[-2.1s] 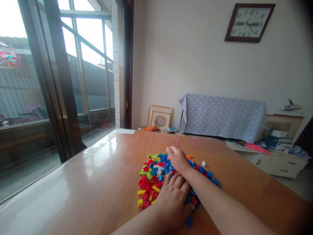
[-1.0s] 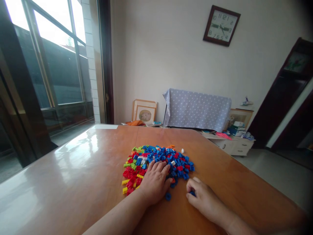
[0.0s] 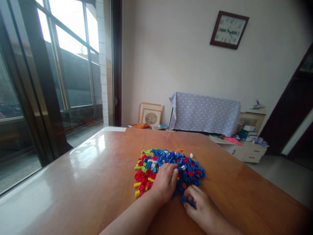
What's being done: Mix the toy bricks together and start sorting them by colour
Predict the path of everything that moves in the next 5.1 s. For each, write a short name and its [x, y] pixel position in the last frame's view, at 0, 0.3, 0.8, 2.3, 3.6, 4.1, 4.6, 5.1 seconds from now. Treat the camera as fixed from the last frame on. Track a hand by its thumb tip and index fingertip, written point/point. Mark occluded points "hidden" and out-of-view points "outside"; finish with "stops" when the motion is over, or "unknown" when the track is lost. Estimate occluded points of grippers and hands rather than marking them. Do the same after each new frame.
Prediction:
pile of colourful toy bricks: [169, 172] [167, 171] [162, 173] [171, 171] [179, 162] [180, 163] [179, 167] [175, 171]
left hand: [178, 170]/[181, 168] [176, 168]/[179, 166] [144, 149]/[149, 150] [155, 154]/[157, 155] [159, 156]/[159, 157] [160, 156]/[160, 159] [162, 157]/[162, 162] [155, 152]/[155, 159]
right hand: [190, 203]/[187, 202] [189, 202]/[188, 200] [163, 152]/[163, 152] [155, 203]/[158, 188] unknown

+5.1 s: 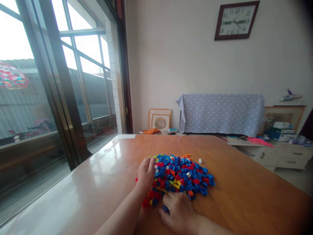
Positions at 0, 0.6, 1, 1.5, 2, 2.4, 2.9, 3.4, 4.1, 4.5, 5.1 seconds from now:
pile of colourful toy bricks: [176, 178] [175, 178] [170, 181] [169, 181] [170, 181] [172, 179] [173, 178] [173, 179] [171, 176] [170, 176] [166, 178]
left hand: [155, 159]/[156, 165] [150, 156]/[153, 162] [149, 156]/[152, 161] [149, 156]/[151, 163] [152, 158]/[152, 166] [153, 159]/[154, 166] [151, 158]/[152, 164] [149, 157]/[150, 163] [170, 182]/[168, 169] [174, 188]/[171, 175] [183, 195]/[178, 180]
right hand: [163, 208]/[166, 208] [168, 195]/[171, 199] [159, 156]/[163, 159] [158, 151]/[161, 158] [158, 152]/[161, 153] [172, 174]/[175, 179] [175, 216]/[172, 215] [161, 210]/[155, 207] [177, 167]/[175, 166] [170, 163]/[169, 164] [155, 165]/[154, 166]

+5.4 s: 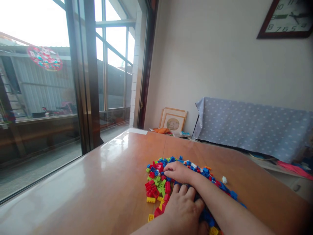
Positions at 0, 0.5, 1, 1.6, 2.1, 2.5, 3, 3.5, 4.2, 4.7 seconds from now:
pile of colourful toy bricks: [185, 193] [187, 194] [186, 191] [187, 192] [189, 191] [191, 190] [188, 187] [191, 188] [193, 188] [188, 186]
left hand: [212, 229]/[206, 201] [209, 221]/[203, 204] outside/[224, 223] outside/[224, 227] [206, 208]/[209, 199] [209, 215]/[207, 208] [220, 233]/[215, 228] [213, 205]/[219, 209] [178, 168]/[179, 169] [189, 191]/[189, 185]
right hand: [166, 174]/[165, 176] [201, 171]/[197, 172] [199, 185]/[194, 177] [195, 184]/[187, 177] [233, 214]/[229, 193] [215, 225]/[209, 194] [199, 182]/[196, 175] [206, 182]/[199, 176] [190, 211]/[186, 200] [198, 175]/[196, 173]

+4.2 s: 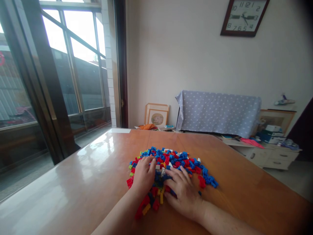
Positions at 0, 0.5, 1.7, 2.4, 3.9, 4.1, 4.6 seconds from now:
pile of colourful toy bricks: [169, 175] [167, 174] [166, 178] [171, 179] [177, 175] stops
left hand: [155, 160]/[157, 161] [167, 178]/[167, 173] [179, 198]/[179, 188] [171, 177]/[172, 171] [193, 167]/[184, 157] [189, 165]/[183, 157] [180, 160]/[174, 152]
right hand: [167, 195]/[165, 187] [176, 163]/[175, 161] [175, 167]/[174, 166] [195, 173]/[192, 168] [209, 164]/[202, 160] [209, 165]/[201, 162] [208, 166]/[201, 163]

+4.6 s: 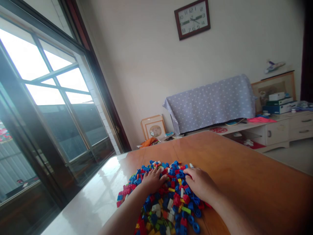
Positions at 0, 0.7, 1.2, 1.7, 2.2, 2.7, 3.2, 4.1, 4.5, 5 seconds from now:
pile of colourful toy bricks: [164, 196] [159, 201] [159, 204] [158, 203] [160, 199] [161, 198] [160, 199] [160, 203] [158, 206] [156, 208]
left hand: [166, 176]/[162, 168] [145, 181]/[141, 174] [137, 190]/[133, 181] [138, 188]/[137, 180] [151, 175]/[148, 169] [164, 176]/[160, 169] [189, 182]/[184, 168] [144, 195]/[141, 184] [142, 196]/[142, 187] [143, 213]/[148, 206]
right hand: [189, 176]/[183, 174] [187, 178]/[182, 174] [186, 178]/[182, 175] [185, 179]/[182, 176] [185, 178]/[182, 176] [191, 166]/[188, 165] [195, 164]/[192, 164] [170, 203]/[170, 189] [172, 192]/[170, 184] [168, 196]/[166, 189]

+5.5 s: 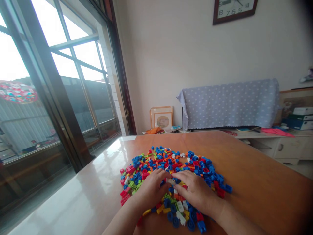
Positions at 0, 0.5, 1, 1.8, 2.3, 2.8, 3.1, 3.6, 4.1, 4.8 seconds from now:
pile of colourful toy bricks: [172, 183] [171, 182] [171, 183] [171, 183] [171, 183] [169, 183] [167, 182] [167, 181] [163, 184] [166, 183]
small white toy brick: [170, 180] [172, 176] [178, 172] hidden hidden hidden hidden hidden hidden hidden
left hand: [169, 185]/[172, 181] [173, 182]/[172, 176] [168, 178]/[171, 173] [173, 194]/[180, 189] [171, 187]/[172, 177] [169, 185]/[170, 176] [167, 184]/[168, 175] [164, 185]/[166, 177] [165, 185]/[164, 176] [161, 177]/[163, 172]
right hand: [176, 184]/[172, 176] [175, 180]/[173, 180] [182, 172]/[178, 167] [192, 187]/[186, 183] [190, 175]/[184, 170] [188, 170]/[184, 165] [193, 158]/[190, 152] [186, 156]/[184, 153] [172, 160]/[171, 159] [166, 167]/[164, 166]

